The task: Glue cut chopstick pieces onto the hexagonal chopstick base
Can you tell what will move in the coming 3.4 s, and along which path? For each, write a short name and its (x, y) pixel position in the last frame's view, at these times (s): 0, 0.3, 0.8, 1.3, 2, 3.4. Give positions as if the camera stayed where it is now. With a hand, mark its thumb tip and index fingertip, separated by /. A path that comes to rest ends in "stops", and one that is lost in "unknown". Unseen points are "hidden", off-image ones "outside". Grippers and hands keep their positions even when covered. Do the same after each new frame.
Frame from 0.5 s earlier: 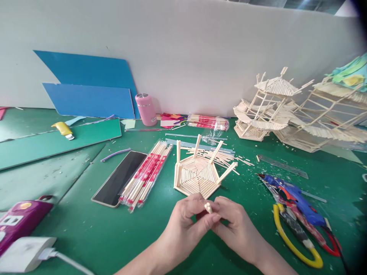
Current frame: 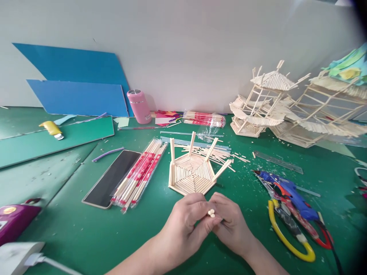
bundle of cut chopstick pieces: (212, 214) (210, 205) (203, 229) (200, 234) (207, 213) (201, 201)
left hand: (218, 219)/(221, 223) (216, 210)/(219, 217) (213, 213)/(208, 227) (207, 210)/(209, 225) (213, 222)/(212, 237) (206, 205)/(210, 216)
right hand: (207, 218)/(208, 226) (206, 217)/(208, 222) (213, 212)/(216, 227) unknown

